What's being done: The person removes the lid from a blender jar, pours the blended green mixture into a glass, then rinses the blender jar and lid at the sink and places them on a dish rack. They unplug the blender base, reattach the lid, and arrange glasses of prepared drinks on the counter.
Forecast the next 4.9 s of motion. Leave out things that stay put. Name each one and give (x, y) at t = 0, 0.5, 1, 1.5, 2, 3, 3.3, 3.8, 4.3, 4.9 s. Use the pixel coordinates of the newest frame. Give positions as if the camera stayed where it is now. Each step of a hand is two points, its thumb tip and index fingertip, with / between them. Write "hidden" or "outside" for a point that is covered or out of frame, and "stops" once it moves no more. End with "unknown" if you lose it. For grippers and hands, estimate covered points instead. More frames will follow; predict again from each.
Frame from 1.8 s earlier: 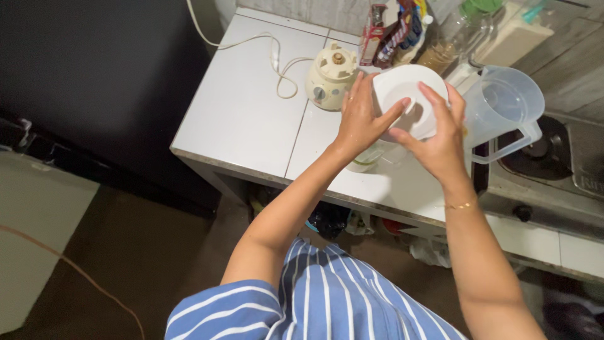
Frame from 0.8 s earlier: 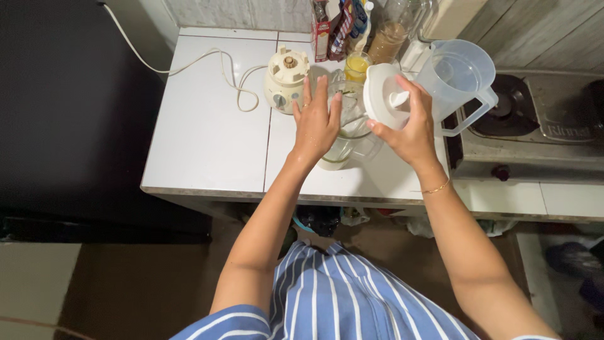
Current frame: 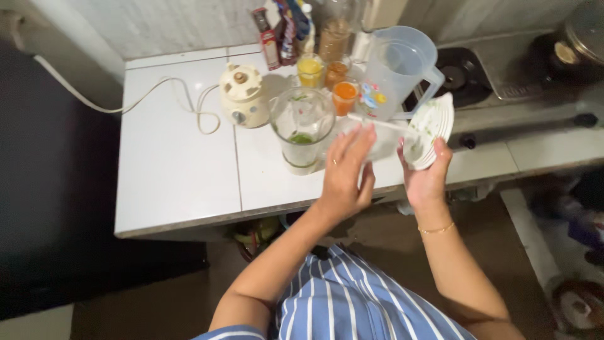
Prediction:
white blender lid: (428, 131) (395, 150) (395, 141) (384, 146) stops
clear blender jar: (302, 128) (302, 128) (302, 128) (302, 128) (350, 127) (366, 115) (331, 114) (315, 116) (329, 68) (332, 59)
clear glass mug: (293, 95) (293, 95) (293, 95) (293, 95) (293, 95) (294, 117) (272, 143) (256, 160) (253, 160) (243, 157)
cream blender blade base: (302, 161) (302, 161) (302, 161) (302, 161) (327, 166) (366, 156) (374, 129) (378, 112) (407, 50) (414, 32)
left hand: (365, 165)/(368, 134) (377, 185)/(378, 163) (365, 182)/(360, 159) (307, 188)/(308, 184) (282, 149)/(273, 135) (316, 137)/(292, 112) (303, 160)/(276, 129) (294, 169)/(263, 137) (290, 170)/(258, 129) (282, 166)/(248, 125)
right hand: (442, 140)/(423, 126) (397, 146)/(404, 146) (376, 144)/(410, 137) (341, 154)/(348, 139) (386, 144)/(388, 151) (426, 113)/(423, 122) (368, 101)/(391, 103) (333, 91)/(363, 81) (343, 39)/(350, 13) (334, 34)/(342, 27)

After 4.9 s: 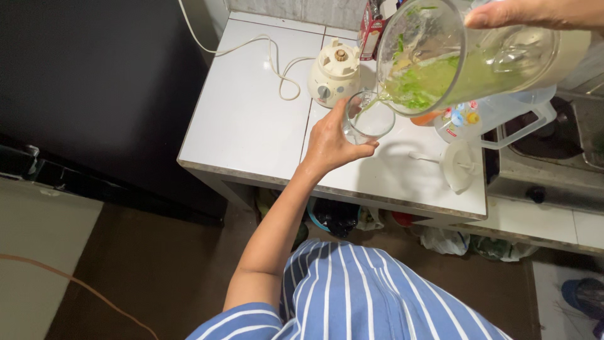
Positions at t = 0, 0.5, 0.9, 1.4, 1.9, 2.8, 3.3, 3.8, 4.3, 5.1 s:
clear blender jar: (462, 59) (475, 50) (474, 52) (483, 47) (462, 72) (471, 72) (478, 62) (477, 64) (468, 84) (465, 99)
clear glass mug: (368, 118) (364, 117) (365, 117) (366, 118) (367, 123) (377, 124) (380, 121) (382, 119) (378, 120) (382, 99)
cream blender blade base: (564, 55) (583, 44) (581, 47) (579, 55) (577, 63) (588, 60) (603, 39) outside (565, 88) (413, 143)
left hand: (374, 146)/(356, 97) (371, 144)/(354, 97) (371, 145)/(353, 99) (374, 145)/(356, 98) (375, 151)/(359, 102) (383, 152)/(367, 103) (387, 150)/(371, 101) (391, 148)/(373, 98) (390, 148)/(373, 101) (396, 114)/(380, 82)
right hand: (475, 35)/(480, 32) (477, 29)/(483, 25) (475, 30)/(483, 26) (475, 35)/(483, 30) (466, 54)/(492, 33) (467, 55)/(485, 47) (463, 60)/(482, 43) (460, 60)/(482, 36) (472, 65)/(520, 47) (508, 123)/(505, 124)

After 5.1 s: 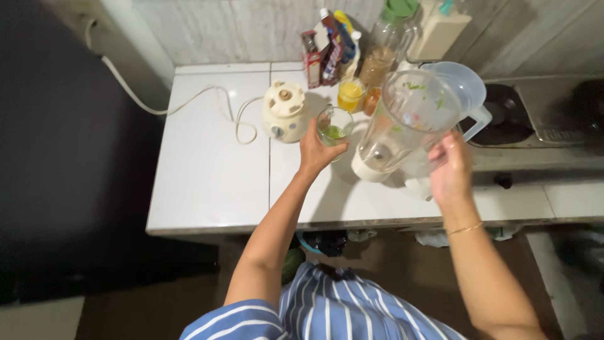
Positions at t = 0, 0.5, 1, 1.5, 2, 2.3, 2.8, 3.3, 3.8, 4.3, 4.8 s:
clear blender jar: (404, 121) (399, 124) (398, 123) (403, 127) (440, 192) (573, 310) outside outside outside outside outside
clear glass mug: (334, 127) (339, 116) (342, 117) (337, 123) (337, 123) (337, 123) (337, 123) hidden hidden hidden hidden
cream blender blade base: (370, 166) (368, 156) (367, 154) (368, 155) (412, 193) (550, 284) outside outside outside outside outside
left hand: (347, 143)/(325, 116) (352, 128)/(331, 104) (354, 127)/(332, 102) (338, 135)/(317, 109) (436, 229)/(415, 155) (557, 335)/(571, 269) outside outside outside outside outside
right hand: (448, 136)/(446, 138) (429, 147)/(428, 153) (425, 147)/(426, 155) (430, 156)/(431, 163) (471, 233)/(465, 221) outside outside outside outside outside outside

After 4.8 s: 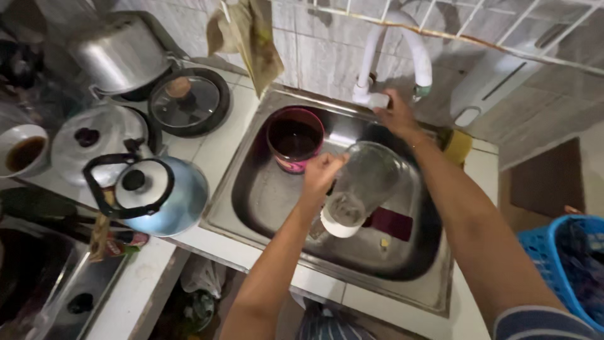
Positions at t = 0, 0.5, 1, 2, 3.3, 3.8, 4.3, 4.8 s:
clear blender jar: (364, 181) (381, 177) (373, 172) (376, 150) (384, 162) (385, 161) (377, 159) (361, 172)
cream blender blade base: (341, 218) (355, 212) (346, 205) (350, 181) (356, 194) (353, 192) (342, 191) (308, 178)
left hand: (344, 157)/(336, 172) (363, 148)/(355, 163) (359, 142)/(350, 158) (362, 134)/(350, 146) (365, 138)/(356, 152) (366, 136)/(353, 152) (359, 136)/(346, 151) (389, 186)/(378, 149)
right hand: (375, 105)/(383, 92) (376, 135)/(377, 144) (378, 123)/(377, 130) (387, 121)/(381, 137) (389, 134)/(406, 148) (386, 114)/(389, 120) (377, 115)/(382, 123) (392, 137)/(399, 144)

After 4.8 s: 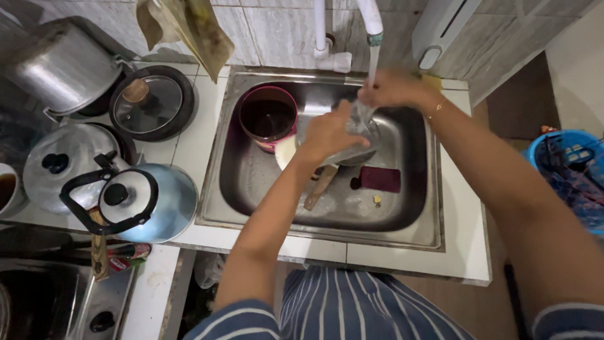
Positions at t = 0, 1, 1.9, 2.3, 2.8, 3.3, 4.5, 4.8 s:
clear blender jar: (338, 137) (342, 129) (360, 124) (347, 119) (300, 122) (323, 141) (313, 119) (310, 125)
cream blender blade base: (288, 154) (308, 156) (321, 125) (328, 167) (343, 154) (373, 130) (372, 137) (366, 136)
left hand: (367, 145)/(349, 110) (342, 139)/(313, 116) (361, 150)/(345, 118) (355, 119)/(330, 118) (272, 115)/(275, 134) (292, 148)/(303, 153) (282, 129)/(287, 136) (282, 125)/(285, 134)
right hand: (362, 95)/(370, 101) (350, 76)/(345, 92) (351, 93)/(344, 95) (356, 69)/(355, 58) (348, 59)/(349, 63) (366, 120)/(385, 96) (377, 137)/(376, 108) (366, 171)/(379, 110)

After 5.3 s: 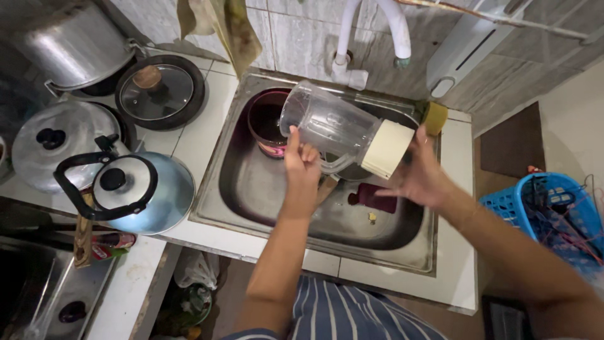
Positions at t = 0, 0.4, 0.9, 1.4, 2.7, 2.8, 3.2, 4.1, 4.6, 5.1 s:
clear blender jar: (327, 123) (324, 136) (313, 131) (332, 158) (357, 132) (364, 127) (315, 125) (314, 150) (387, 130) (388, 125)
cream blender blade base: (388, 149) (391, 163) (405, 151) (375, 147) (410, 120) (415, 125) (371, 132) (460, 132) outside outside
left hand: (290, 127)/(295, 139) (284, 130)/(285, 141) (309, 133)/(290, 126) (342, 149)/(348, 153) (382, 98)/(381, 112) (392, 97)/(389, 97) (345, 109)/(323, 80) (344, 144)/(340, 120) (411, 118)/(391, 83) (424, 108)/(399, 69)
right hand: (402, 149)/(398, 122) (391, 183)/(410, 145) (396, 180)/(430, 132) (363, 188)/(402, 134) (395, 145)/(417, 109) (402, 146)/(430, 112) (369, 138)/(381, 116) (444, 161)/(472, 83) unknown

